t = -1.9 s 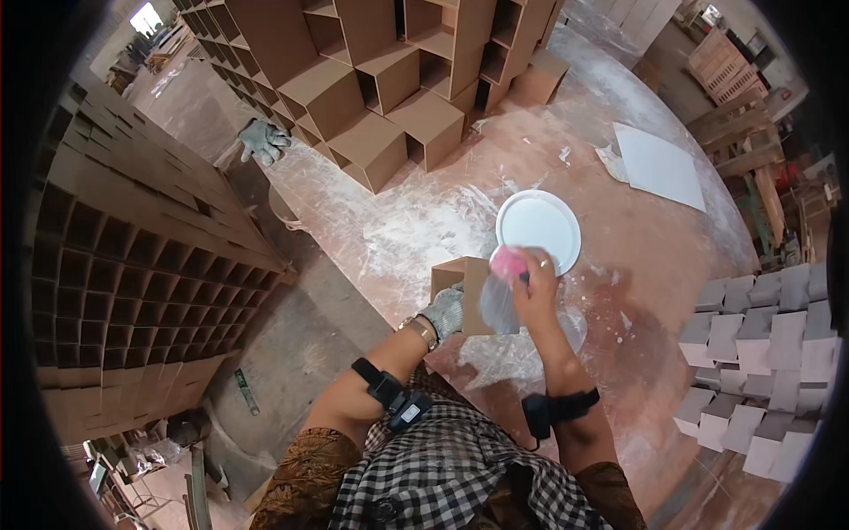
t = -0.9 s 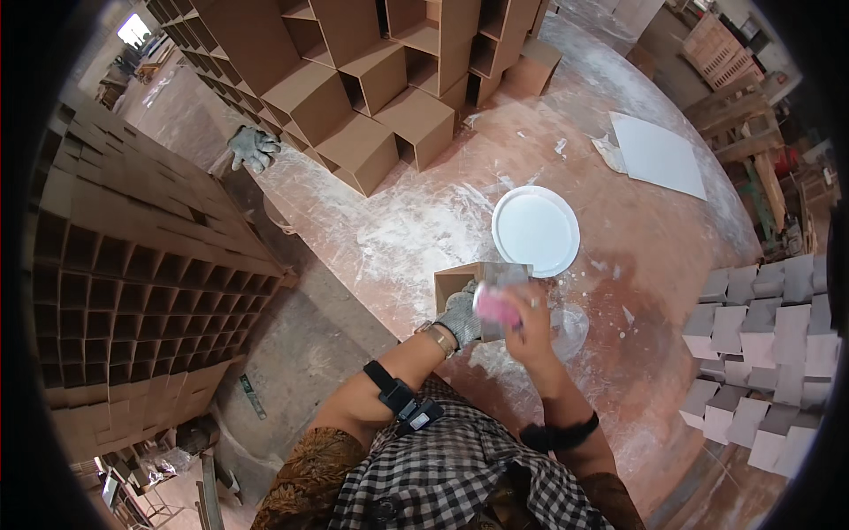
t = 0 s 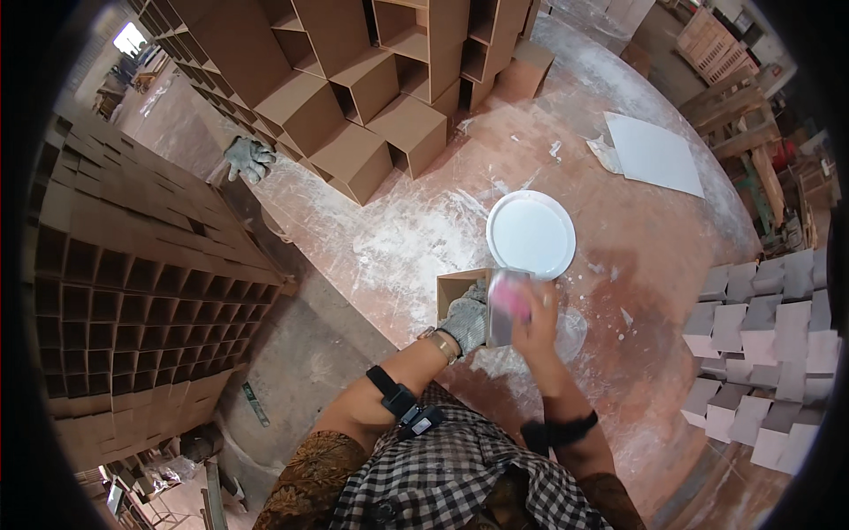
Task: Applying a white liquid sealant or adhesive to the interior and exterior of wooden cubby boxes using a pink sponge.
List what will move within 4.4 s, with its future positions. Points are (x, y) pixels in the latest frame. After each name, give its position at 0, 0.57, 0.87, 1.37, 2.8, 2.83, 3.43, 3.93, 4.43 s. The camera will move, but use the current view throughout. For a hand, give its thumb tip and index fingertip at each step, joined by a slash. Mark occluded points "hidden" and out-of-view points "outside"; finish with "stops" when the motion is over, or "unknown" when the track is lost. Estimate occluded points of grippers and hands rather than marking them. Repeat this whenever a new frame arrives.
small wooden cubby box: (484, 307) (485, 306) (486, 309) (479, 309) (477, 313) stops
pink sponge: (509, 297) (499, 350) (502, 264) (500, 261) (495, 255) (496, 258) (514, 292) (511, 289) (502, 285)
left hand: (503, 321)/(496, 292) (496, 336)/(500, 318) (499, 318)/(499, 296) (491, 319)/(490, 299) (484, 318)/(488, 310) (482, 320)/(485, 310) (451, 299)/(472, 298) (452, 296)/(477, 298) (468, 311)/(482, 307)
right hand: (517, 305)/(515, 280) (506, 352)/(501, 333) (512, 276)/(504, 249) (513, 273)/(508, 242) (499, 277)/(495, 253) (497, 284)/(492, 260) (520, 304)/(521, 281) (520, 304)/(517, 282) (510, 304)/(503, 277)

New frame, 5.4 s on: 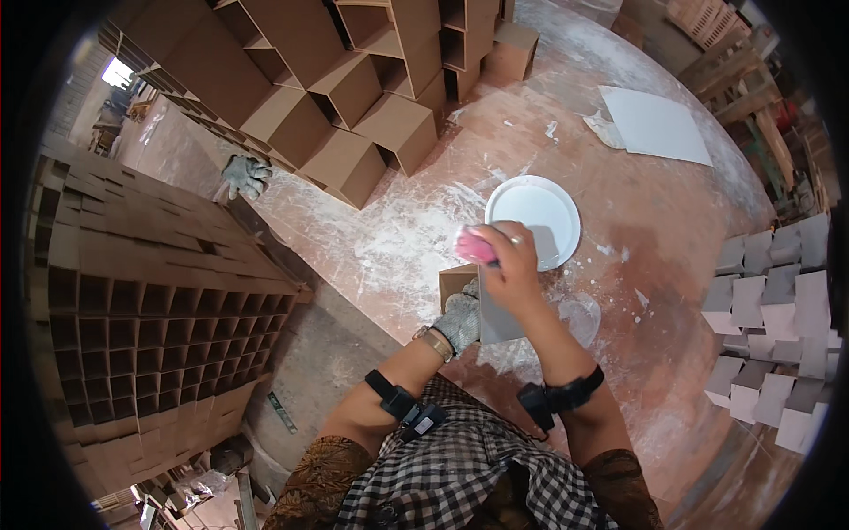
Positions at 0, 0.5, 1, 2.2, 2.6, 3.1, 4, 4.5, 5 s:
small wooden cubby box: (486, 303) (489, 291) (473, 320) (477, 337) (466, 344) (498, 342) stops
pink sponge: (476, 246) (586, 344) (558, 340) (540, 355) (547, 308) (559, 349) (496, 401) (497, 404) (494, 396)
left hand: (498, 317)/(494, 290) (473, 310)/(478, 290) (440, 319)/(448, 307) (458, 371)/(470, 357) (452, 330)/(469, 325) (494, 369)/(508, 344) (490, 361)/(509, 338) (493, 359)/(511, 338) (498, 358)/(506, 338)
right hand: (497, 253)/(489, 229) (614, 335)/(605, 318) (582, 324)/(571, 309) (563, 333)/(550, 321) (568, 298)/(561, 288) (561, 350)/(566, 337) (511, 403)/(508, 385) (510, 407)/(504, 389) (507, 402)/(505, 380)

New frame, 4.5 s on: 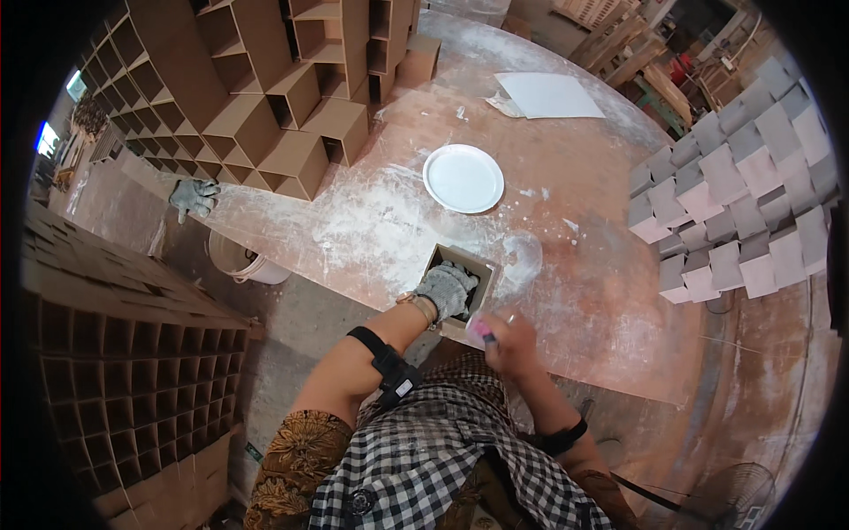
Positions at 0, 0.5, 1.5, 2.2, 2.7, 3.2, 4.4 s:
small wooden cubby box: (459, 288) (459, 287) (437, 258) (442, 265) stops
pink sponge: (482, 330) (476, 324) (516, 325) (504, 281) (479, 244) (491, 281) (475, 228)
left hand: (461, 305)/(471, 284) (465, 303)/(467, 285) (434, 266)/(436, 246) (444, 270)/(440, 254) (445, 270)/(443, 254) (450, 268)/(447, 253) (453, 261)/(450, 252)
right hand: (494, 331)/(484, 312) (489, 328)/(481, 303) (524, 309)/(519, 302) (507, 263)/(500, 259) (485, 249)/(483, 238) (495, 277)/(492, 266) (480, 235)/(482, 231)

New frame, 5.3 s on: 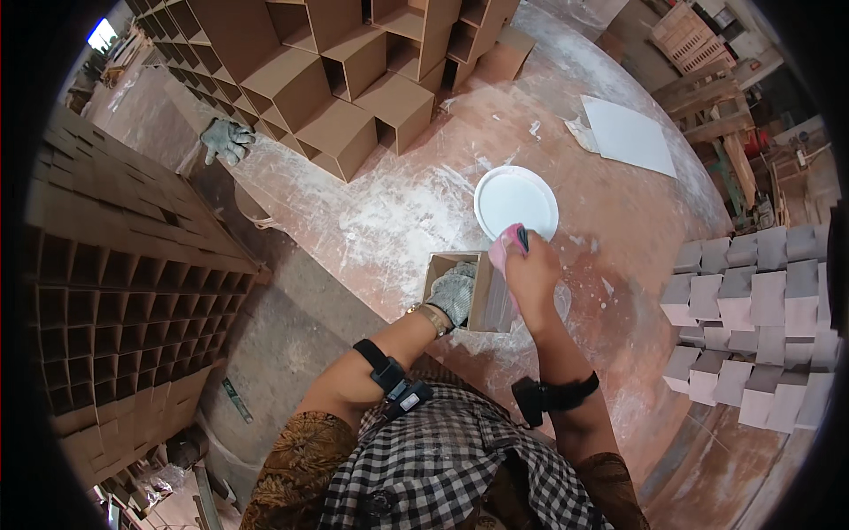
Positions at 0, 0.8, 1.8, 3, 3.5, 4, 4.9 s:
pink sponge: (507, 248) (525, 291) (532, 262) (497, 296) (489, 281) (481, 273) (497, 330)
right hand: (508, 251)/(514, 247) (523, 278)/(524, 273) (534, 269)/(534, 257) (501, 302)/(500, 275) (491, 285)/(492, 262) (485, 281)/(485, 254) (502, 326)/(502, 307)

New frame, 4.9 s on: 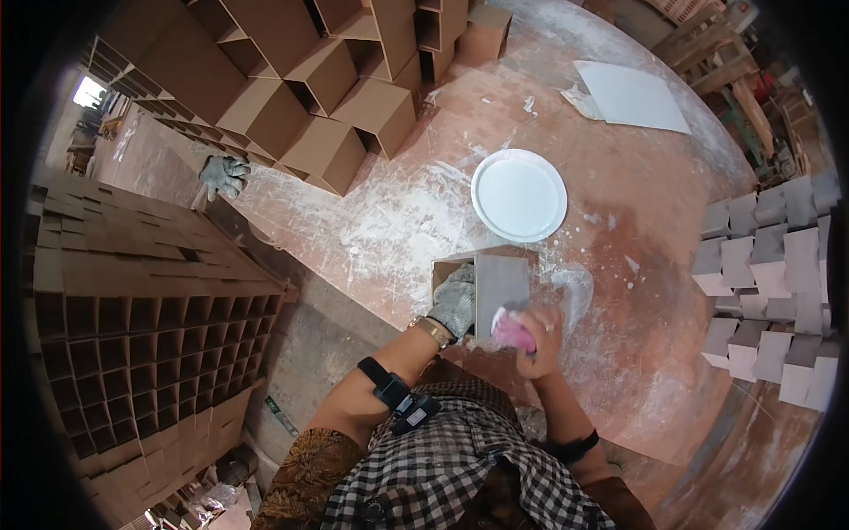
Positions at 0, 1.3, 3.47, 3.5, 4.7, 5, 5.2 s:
pink sponge: (512, 331) (505, 259) (573, 358) (573, 355) (548, 295) (515, 288) (489, 360)
left hand: (489, 293)/(487, 275) (488, 293)/(483, 268) (474, 308)/(479, 277) (474, 310)/(479, 277) (478, 305)/(479, 288) (490, 305)/(487, 292) (488, 307)/(485, 292)
right hand: (517, 326)/(515, 306) (504, 276)/(506, 252) (574, 353)/(574, 342) (573, 349)/(574, 337) (548, 290)/(556, 269) (512, 299)/(521, 275) (496, 358)/(496, 341)

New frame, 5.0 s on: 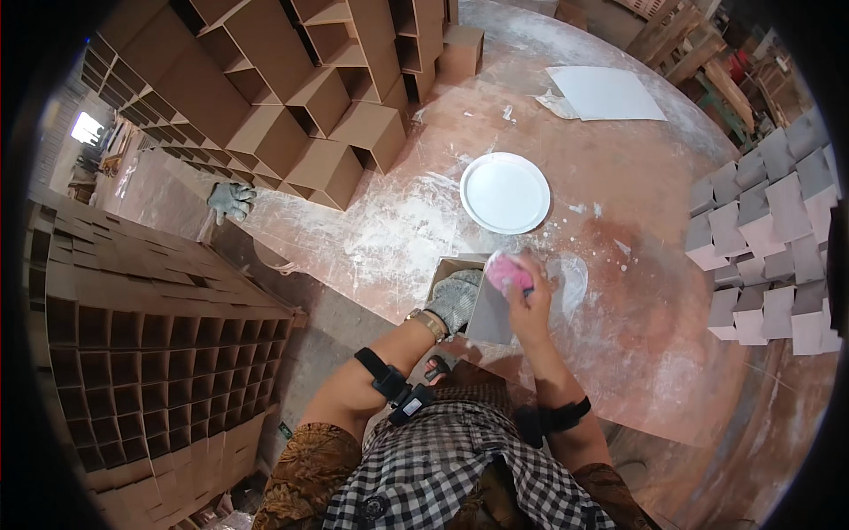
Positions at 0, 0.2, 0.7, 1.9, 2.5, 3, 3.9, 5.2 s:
small wooden cubby box: (478, 299) (480, 297) (478, 295) (478, 304) (492, 302) (488, 284) (491, 283) (478, 261)
pink sponge: (508, 274) (491, 345) (485, 316) (554, 362) (553, 335) (552, 288) (512, 233) (553, 328)
left hand: (488, 298)/(486, 288) (488, 301)/(484, 288) (483, 301)/(484, 290) (472, 304)/(480, 290) (500, 311)/(498, 305) (492, 299)/(494, 287) (497, 296)/(502, 284) (496, 285)/(487, 264)
right hand: (507, 286)/(512, 261) (498, 344)/(496, 324) (494, 316)/(493, 294) (577, 348)/(567, 336) (574, 315)/(566, 303) (553, 279)/(550, 271) (518, 243)/(520, 221) (557, 316)/(560, 305)

